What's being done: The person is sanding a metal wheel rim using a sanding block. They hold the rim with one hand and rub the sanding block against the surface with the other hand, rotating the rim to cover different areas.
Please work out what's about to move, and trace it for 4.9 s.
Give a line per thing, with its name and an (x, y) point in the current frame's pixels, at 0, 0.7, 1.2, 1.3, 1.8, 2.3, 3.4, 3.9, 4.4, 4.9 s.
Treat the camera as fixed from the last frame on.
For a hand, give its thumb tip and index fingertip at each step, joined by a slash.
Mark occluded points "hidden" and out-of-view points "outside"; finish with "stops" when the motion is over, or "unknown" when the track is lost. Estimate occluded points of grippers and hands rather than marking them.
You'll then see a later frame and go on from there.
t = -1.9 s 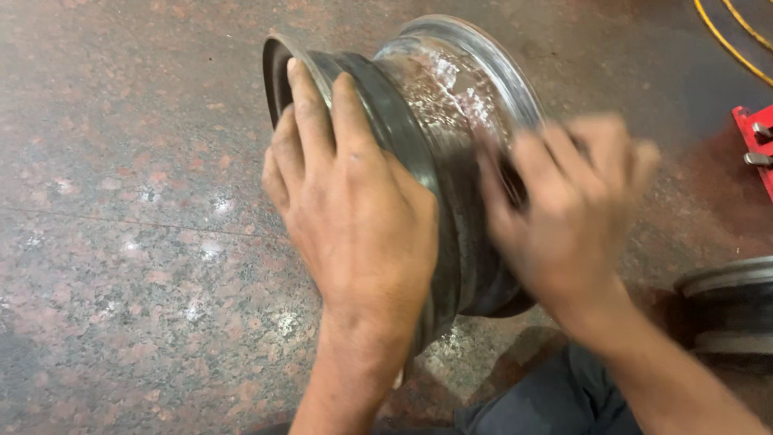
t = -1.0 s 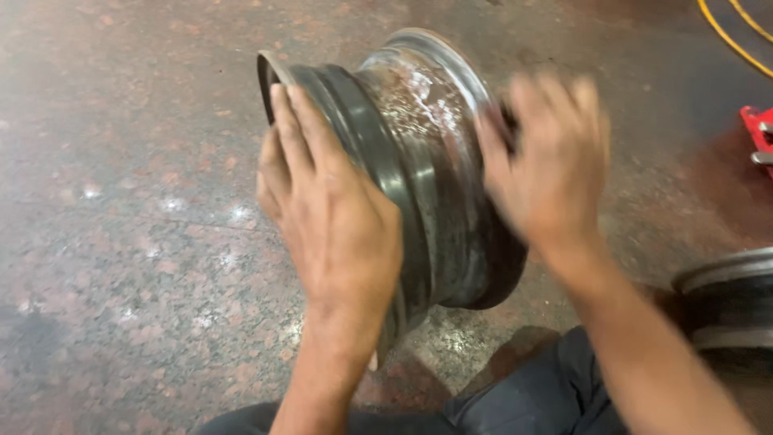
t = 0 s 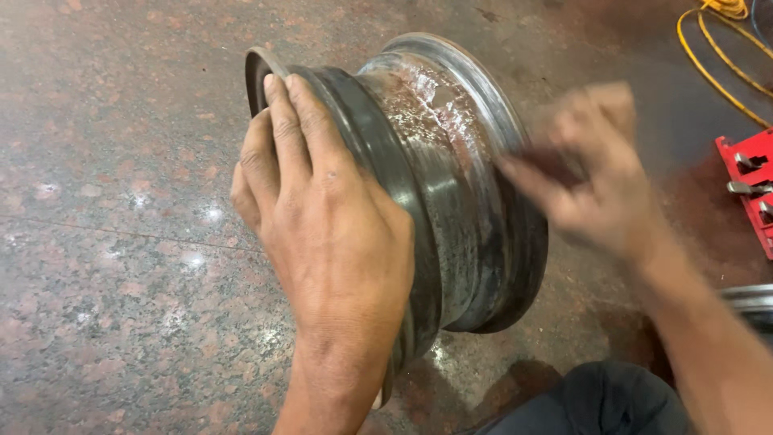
rusty metal wheel rim: (405, 199) (412, 210) (419, 206) (418, 203) (408, 200) (406, 195) (404, 196) (405, 202) (400, 200) (391, 204)
folded maroon sandpaper: (553, 167) (528, 108) (549, 182) (547, 204) (542, 233) (539, 241) (530, 167) (531, 161) (525, 235) (503, 174)
left hand: (342, 165)/(286, 86) (322, 165)/(275, 87) (322, 159)/(281, 77) (326, 157)/(286, 75) (327, 145)/(281, 66) (332, 135)/(282, 61) (309, 98)/(269, 29) (303, 99)/(282, 44) (293, 94)/(261, 30) (290, 91)/(256, 32)
right hand: (502, 178)/(525, 170) (490, 134)/(506, 118) (497, 185)/(523, 184) (511, 220)/(529, 217) (514, 194)/(547, 208) (513, 199)/(545, 212) (503, 160)/(519, 149) (489, 166)/(508, 148) (495, 223)/(510, 233) (480, 176)/(493, 183)

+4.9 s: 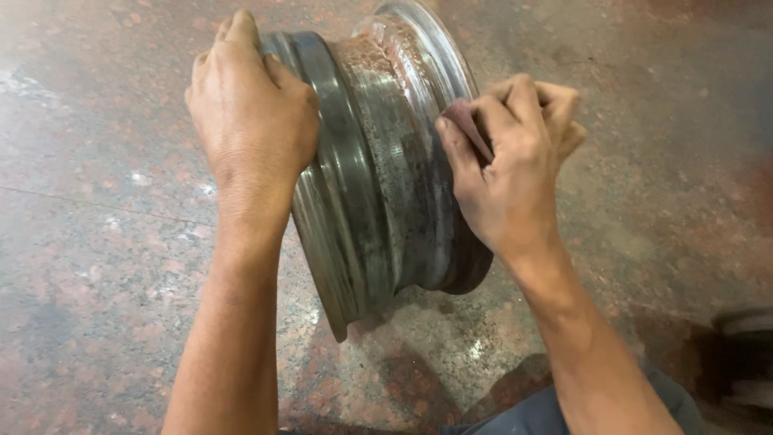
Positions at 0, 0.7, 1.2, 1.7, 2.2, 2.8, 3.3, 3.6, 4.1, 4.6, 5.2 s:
rusty metal wheel rim: (368, 163) (371, 166) (368, 170) (371, 160) (371, 156) (376, 166) (366, 161) (365, 161) (380, 153) (399, 180) (406, 197)
folded maroon sandpaper: (466, 127) (463, 120) (460, 134) (475, 204) (474, 159) (477, 200) (464, 124) (473, 168) (603, 161) (557, 216) (541, 170)
left hand: (268, 61)/(239, 14) (265, 52)/(239, 15) (267, 58)/(241, 17) (269, 59)/(235, 13) (265, 56)/(249, 11) (267, 55)/(237, 11) (277, 76)/(245, 28) (281, 85)/(249, 39) (343, 216)/(280, 180) (372, 295)/(355, 301) (373, 132)/(263, 78)
right hand: (443, 129)/(460, 137) (437, 121)/(459, 128) (432, 118)/(452, 126) (444, 173)/(464, 178) (442, 146)/(463, 157) (440, 166)/(462, 172) (432, 116)/(458, 132) (437, 152)/(455, 155) (583, 141)/(574, 138) (537, 211)/(542, 188) (513, 169)/(534, 155)

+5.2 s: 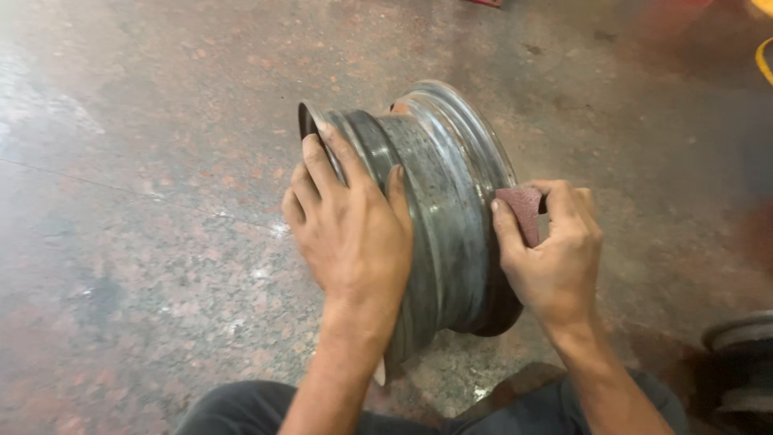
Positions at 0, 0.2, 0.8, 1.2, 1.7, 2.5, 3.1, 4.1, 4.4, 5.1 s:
rusty metal wheel rim: (413, 224) (400, 217) (382, 188) (396, 187) (392, 179) (385, 186) (387, 197) (392, 186) (384, 194) (378, 181)
folded maroon sandpaper: (522, 211) (507, 240) (498, 211) (486, 118) (479, 117) (474, 140) (466, 115) (480, 175) (437, 93) (454, 159)
left hand: (392, 170)/(313, 124) (369, 163)/(308, 115) (344, 177)/(289, 107) (340, 167)/(295, 104) (330, 161)/(298, 103) (321, 152)/(291, 97) (325, 147)/(295, 101) (323, 146)/(294, 97) (320, 147)/(292, 100) (330, 154)/(294, 106)
right hand: (500, 208)/(517, 199) (486, 219)/(501, 226) (472, 205)/(485, 198) (460, 142)/(464, 132) (458, 137)/(456, 135) (468, 159)/(452, 150) (475, 115)/(453, 116) (486, 162)/(462, 163) (447, 87)/(424, 92) (439, 156)/(450, 141)

